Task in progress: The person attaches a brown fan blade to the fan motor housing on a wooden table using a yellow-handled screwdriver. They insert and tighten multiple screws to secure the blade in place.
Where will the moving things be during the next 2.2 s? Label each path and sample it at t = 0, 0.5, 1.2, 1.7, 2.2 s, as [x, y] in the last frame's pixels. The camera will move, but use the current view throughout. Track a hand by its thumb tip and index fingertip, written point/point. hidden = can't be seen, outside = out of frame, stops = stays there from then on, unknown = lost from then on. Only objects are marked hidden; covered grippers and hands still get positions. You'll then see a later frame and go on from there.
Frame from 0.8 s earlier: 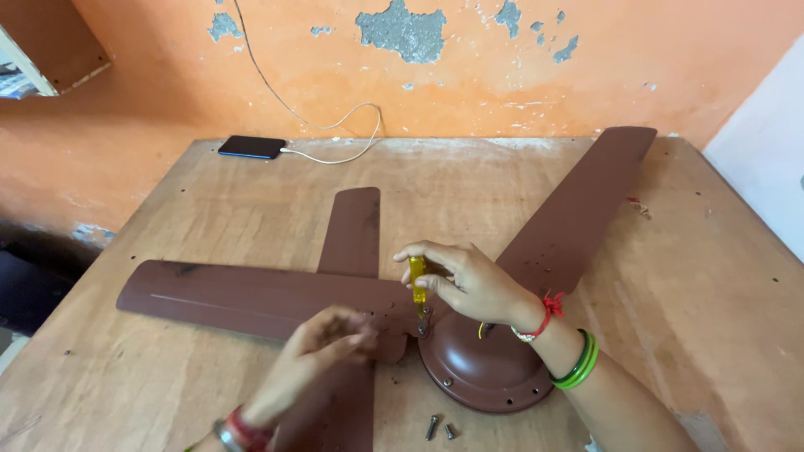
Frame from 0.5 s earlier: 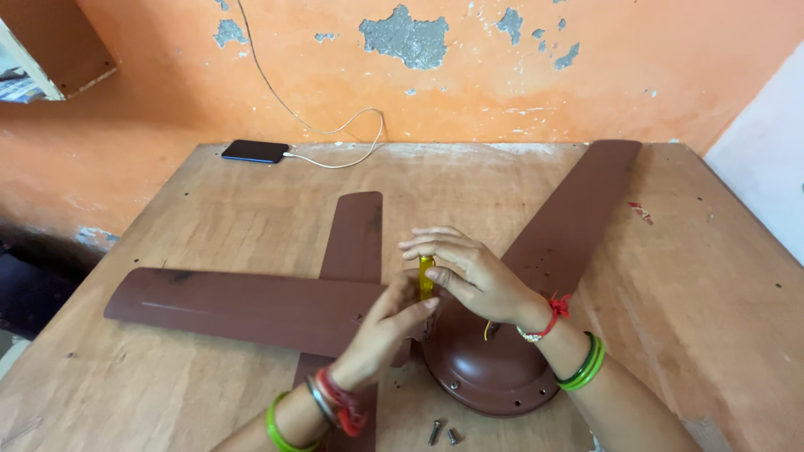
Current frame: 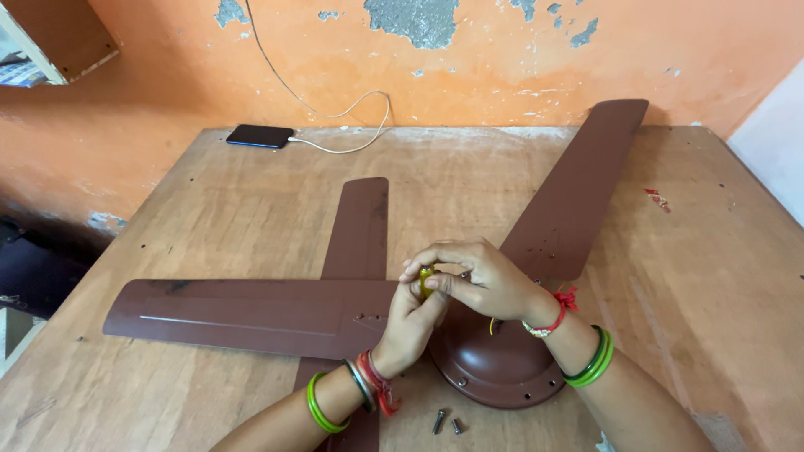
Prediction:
left hand: [443, 289]/[443, 294] [449, 292]/[438, 303] [449, 301]/[443, 299] [444, 307]/[428, 298] [441, 290]/[437, 281]
right hand: [430, 281]/[413, 272] [431, 286]/[417, 276] [432, 282]/[419, 272] [437, 276]/[421, 262] [430, 276]/[416, 249]

